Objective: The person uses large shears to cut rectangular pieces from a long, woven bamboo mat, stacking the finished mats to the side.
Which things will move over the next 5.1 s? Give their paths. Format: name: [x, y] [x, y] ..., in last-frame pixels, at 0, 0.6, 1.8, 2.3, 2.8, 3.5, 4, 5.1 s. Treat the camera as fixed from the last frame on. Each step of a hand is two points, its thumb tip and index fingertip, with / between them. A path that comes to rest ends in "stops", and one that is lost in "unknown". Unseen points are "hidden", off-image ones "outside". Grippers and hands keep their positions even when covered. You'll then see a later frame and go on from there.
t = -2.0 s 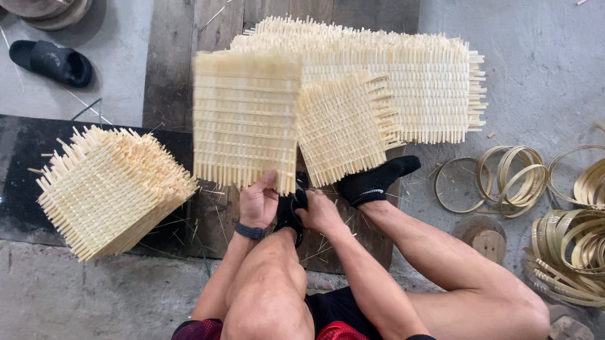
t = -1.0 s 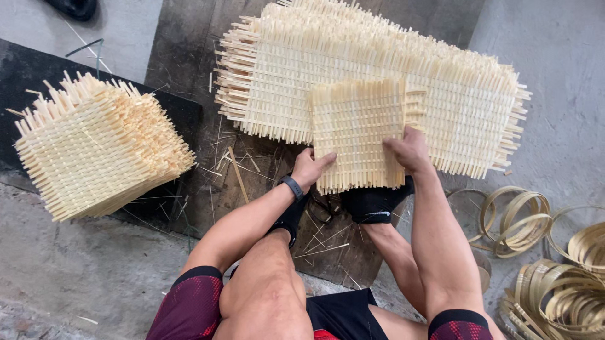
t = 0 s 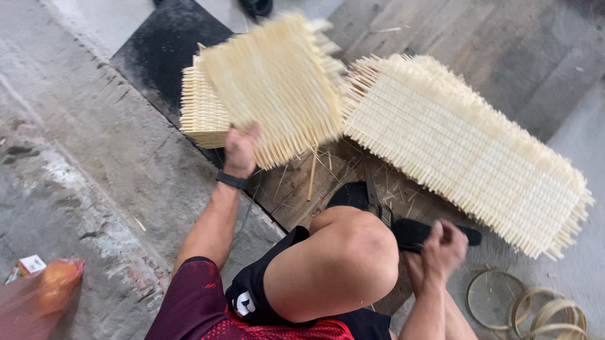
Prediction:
square woven bamboo mat: [272, 92] [222, 94] stops
square woven bamboo mat with long fringe: [278, 94] [224, 91] hidden hidden hidden hidden hidden hidden
long woven bamboo mat: [463, 156] [463, 156] [463, 156] [463, 156] [474, 129] [469, 143] [495, 158] [460, 143]
thin bamboo measuring stick: [312, 175] [312, 175] [399, 202] [406, 214] [441, 203] [470, 213] [472, 202] [468, 204]
left hand: [254, 125]/[255, 111] [230, 119]/[229, 121] [368, 170]/[367, 160] [354, 123]/[346, 118] [395, 125]/[402, 103] [377, 129]/[380, 112] [362, 130]/[355, 124] [362, 121]/[336, 105]
right hand: [439, 224]/[442, 224] [431, 248]/[436, 250] [415, 194]/[398, 197] [424, 201]/[411, 208] [496, 201]/[463, 188] [509, 212]/[496, 207] [497, 195]/[502, 196] [481, 192]/[483, 197]

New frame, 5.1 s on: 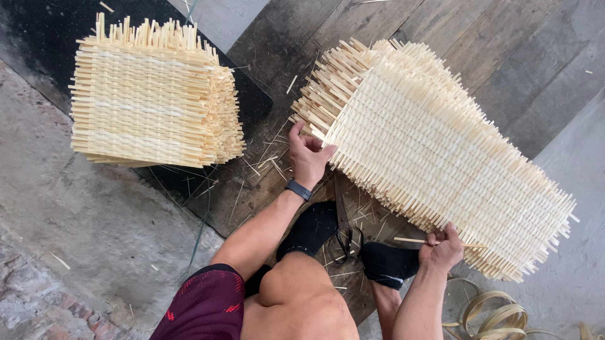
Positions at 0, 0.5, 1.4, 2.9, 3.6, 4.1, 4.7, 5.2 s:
long woven bamboo mat: [440, 165] [459, 175] [444, 167] [431, 166] [430, 160] [438, 159] [430, 164] [421, 169]
large metal shears: [344, 222] [344, 222] [344, 222] [344, 222] [344, 222] [344, 222] [336, 214] [330, 243]
thin bamboo measuring stick: [437, 243] [420, 260] [418, 238] [402, 238] [412, 203] [345, 136] [343, 149] [341, 146]
left hand: [333, 145]/[303, 121] [378, 172]/[375, 145] [331, 144]/[320, 141] [335, 144]/[330, 133] [344, 143]/[342, 129] [333, 146]/[335, 134] [332, 142]/[331, 136] [331, 139]/[328, 142]
right hand: [451, 225]/[452, 231] [444, 235]/[441, 237] [450, 225]/[446, 225] [436, 227]/[432, 226] [407, 217]/[412, 203] [353, 147]/[355, 139] [336, 229]/[348, 222] [315, 265]/[325, 275]

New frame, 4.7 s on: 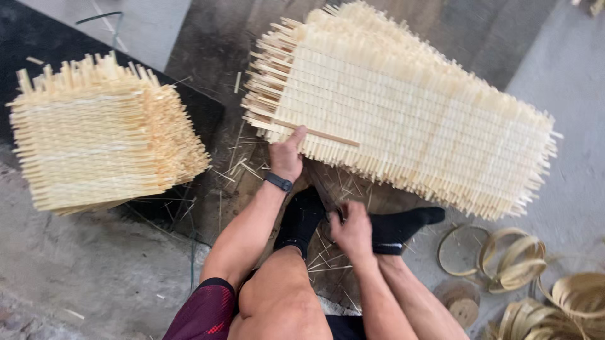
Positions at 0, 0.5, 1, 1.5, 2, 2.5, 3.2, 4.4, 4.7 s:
long woven bamboo mat: [406, 118] [397, 122] [403, 121] [400, 120] [400, 119] [394, 115] [411, 128] [423, 129] [420, 130]
large metal shears: [328, 200] [334, 228] [349, 188] [352, 188] [350, 183] [348, 178] [354, 163] [366, 124] [367, 123]
thin bamboo measuring stick: [314, 133] [312, 131] [313, 129] [312, 130] [312, 131] [314, 128] [314, 139] [321, 144] [319, 144]
left hand: [300, 131]/[297, 125] [298, 128]/[297, 132] [297, 126]/[296, 124] [295, 128]/[295, 126] [295, 129]/[295, 127] [325, 133]/[327, 128] [327, 144]/[328, 142] [331, 149]/[334, 143] [330, 148]/[334, 143]
right hand: [334, 214]/[344, 203] [327, 253]/[341, 259] [336, 200]/[328, 207] [338, 199]/[331, 203] [336, 198]/[335, 209] [331, 193]/[332, 206] [341, 180]/[339, 188] [354, 152]/[345, 152] [356, 148]/[344, 150]

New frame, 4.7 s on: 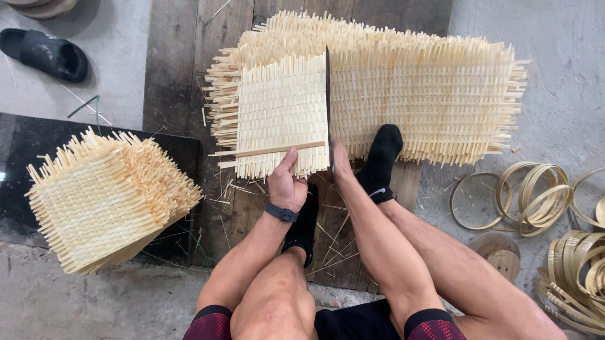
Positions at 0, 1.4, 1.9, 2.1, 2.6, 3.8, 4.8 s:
long woven bamboo mat: [383, 106] [411, 87] [411, 87] [411, 87] [411, 87] [411, 87] [412, 102]
large metal shears: [330, 115] [286, 200] stops
thin bamboo measuring stick: [280, 149] [360, 160] [436, 145] [436, 144] [426, 146] [401, 159] [408, 160]
woven bamboo square with protruding strips: hidden [113, 187] [43, 237] [72, 213] [66, 212] [88, 209] [78, 208]
left hand: [290, 150]/[294, 145] [110, 246]/[115, 233] [29, 286]/[10, 262] [51, 257]/[38, 236] [27, 262]/[19, 239] [154, 232]/[112, 205] [336, 130]/[318, 119]
right hand: [327, 142]/[318, 148] [332, 192]/[339, 196] [408, 160]/[411, 161] [412, 165]/[416, 166] [409, 164]/[413, 166] [394, 169]/[397, 170] [391, 179]/[394, 180]

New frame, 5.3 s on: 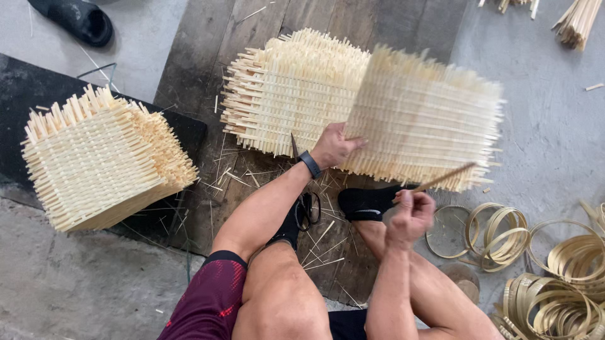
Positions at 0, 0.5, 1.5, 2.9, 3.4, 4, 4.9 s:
long woven bamboo mat: [423, 118] [327, 128] [328, 127] [327, 132] [324, 136] [321, 128] [320, 128]
large metal shears: [303, 194] [303, 194] [303, 194] [321, 199] [325, 202] [321, 186] [316, 177]
thin bamboo measuring stick: [437, 181] [290, 151] [281, 146] [282, 149] [287, 152] [282, 143] [276, 156]
left hand: [364, 142]/[363, 132] [262, 147]/[261, 133] [265, 146]/[266, 134] [262, 148]/[261, 132] [262, 151]/[264, 140] [262, 144]/[261, 133] [297, 177]/[304, 157]
right hand: [407, 191]/[411, 193] [318, 160]/[319, 155] [313, 149]/[320, 142] [312, 216]/[312, 228] [314, 221]/[317, 229] [313, 207]/[316, 215] [308, 191]/[313, 205]

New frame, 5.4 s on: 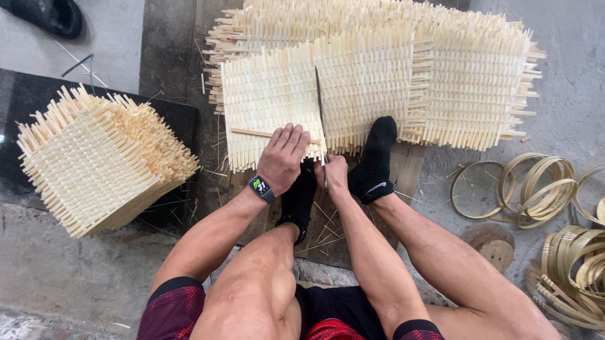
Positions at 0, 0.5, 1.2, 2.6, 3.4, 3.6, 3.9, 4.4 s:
long woven bamboo mat: [320, 99] [361, 93] [361, 93] [367, 86] [324, 135] [313, 167] [218, 251] [61, 318]
large metal shears: [322, 130] [327, 113] [322, 93] [319, 183] stops
woven bamboo square with trimmed sides: hidden [273, 106] [269, 110] [367, 91] [307, 125] [295, 152] [219, 220] [84, 276]
left hand: [295, 149]/[305, 131] [289, 152]/[302, 132] [283, 148]/[298, 126] [329, 108]/[312, 96] [281, 151]/[277, 125] [272, 171]/[265, 149] [177, 242]/[159, 259] [60, 332]/[53, 338]
right hand: [319, 159]/[322, 166] [322, 138]/[325, 155] [316, 126]/[317, 136] [390, 95]/[396, 92] [365, 167]/[370, 151] [365, 190]/[370, 176] [413, 198]/[415, 191] [437, 192]/[434, 189]

